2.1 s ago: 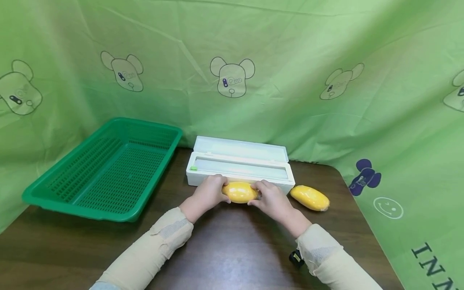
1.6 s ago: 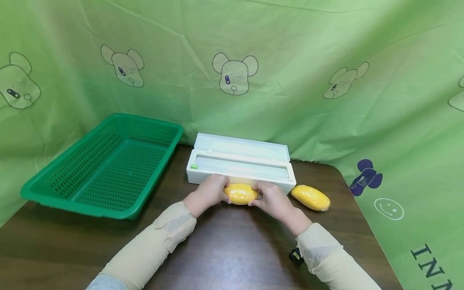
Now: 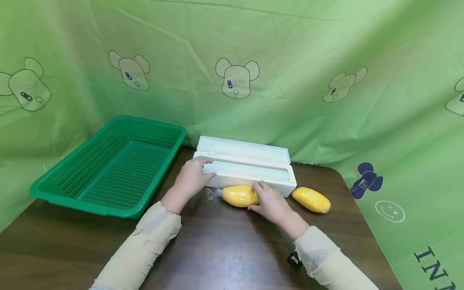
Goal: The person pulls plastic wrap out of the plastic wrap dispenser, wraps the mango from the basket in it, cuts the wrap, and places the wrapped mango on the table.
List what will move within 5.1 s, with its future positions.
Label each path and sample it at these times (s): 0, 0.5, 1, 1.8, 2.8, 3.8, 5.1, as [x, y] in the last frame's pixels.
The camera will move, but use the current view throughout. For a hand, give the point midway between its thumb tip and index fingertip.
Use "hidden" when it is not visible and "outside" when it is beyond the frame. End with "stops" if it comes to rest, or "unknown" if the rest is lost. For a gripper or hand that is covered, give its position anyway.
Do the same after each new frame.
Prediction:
small green slide cutter: [197, 168] [197, 168] [197, 168] [197, 168] hidden [235, 173] [284, 180]
left hand: [218, 169] [210, 167] [208, 167] [205, 164] stops
right hand: [255, 201] [254, 201] [253, 199] [228, 175] [204, 170] [240, 175] [290, 182]

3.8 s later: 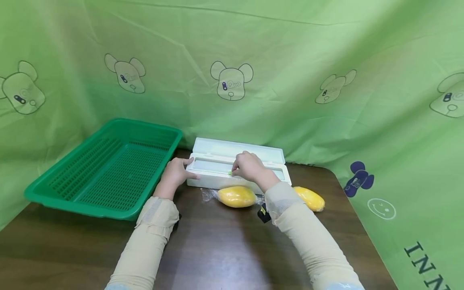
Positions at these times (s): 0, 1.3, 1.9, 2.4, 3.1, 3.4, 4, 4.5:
small green slide cutter: [231, 173] [279, 180] [286, 181] stops
left hand: [200, 166] [199, 167] [199, 166] [199, 166] [202, 174] [206, 178] [220, 186] [227, 183]
right hand: [236, 175] [285, 182] [294, 183] [267, 187] [248, 199] stops

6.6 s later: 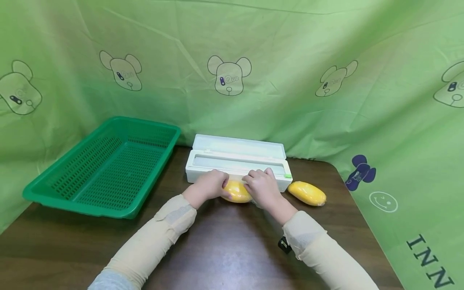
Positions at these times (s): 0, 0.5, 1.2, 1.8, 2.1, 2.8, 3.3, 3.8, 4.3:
yellow mango: [236, 191] [237, 191] [239, 193] [238, 194] [238, 193] [237, 193] [237, 192] [242, 185] [245, 184]
clear plastic wrap sheet: [236, 189] [237, 190] [239, 192] [238, 193] [238, 193] [237, 193] [237, 192] [242, 185] [245, 184]
left hand: [231, 195] [233, 196] [234, 198] [233, 199] [233, 199] [228, 202] [224, 201] [232, 181] [233, 181]
right hand: [249, 182] [249, 185] [250, 193] [251, 195] [251, 194] [248, 194] [252, 194] [257, 188] [257, 184]

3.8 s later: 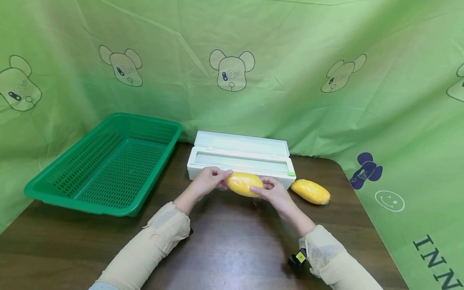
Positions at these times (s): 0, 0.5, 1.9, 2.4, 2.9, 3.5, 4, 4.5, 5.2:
yellow mango: [244, 184] [247, 183] [248, 189] [245, 193] [245, 193] [248, 195] stops
clear plastic wrap sheet: [244, 184] [247, 183] [248, 189] [245, 193] [245, 193] [248, 195] stops
left hand: [234, 179] [235, 179] [247, 181] [246, 188] [245, 187] [251, 195] [251, 196] [251, 183] [244, 174]
right hand: [259, 186] [260, 182] [262, 175] [259, 181] [260, 179] [263, 179] [263, 178] [260, 174] [262, 174]

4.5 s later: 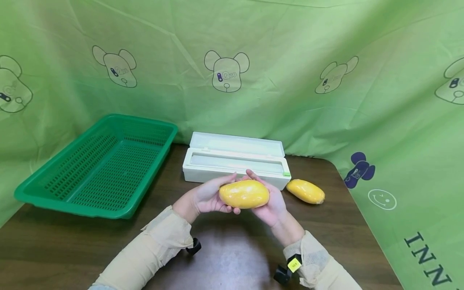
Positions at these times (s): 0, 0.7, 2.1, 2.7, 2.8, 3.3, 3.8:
left hand: [247, 183] [240, 174] [238, 182] [233, 175] [233, 175] [231, 182] [237, 197]
right hand: [255, 174] [258, 174] [263, 179] [262, 179] [261, 179] [255, 186] [252, 185]

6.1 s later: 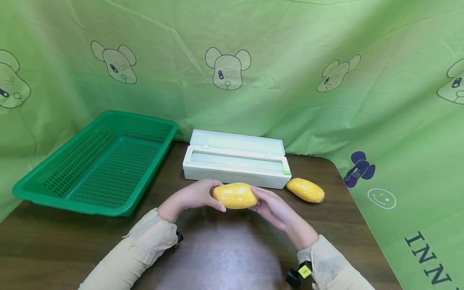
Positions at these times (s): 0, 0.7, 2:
left hand: [229, 203] [222, 194] [219, 196]
right hand: [250, 191] [255, 193] [256, 200]

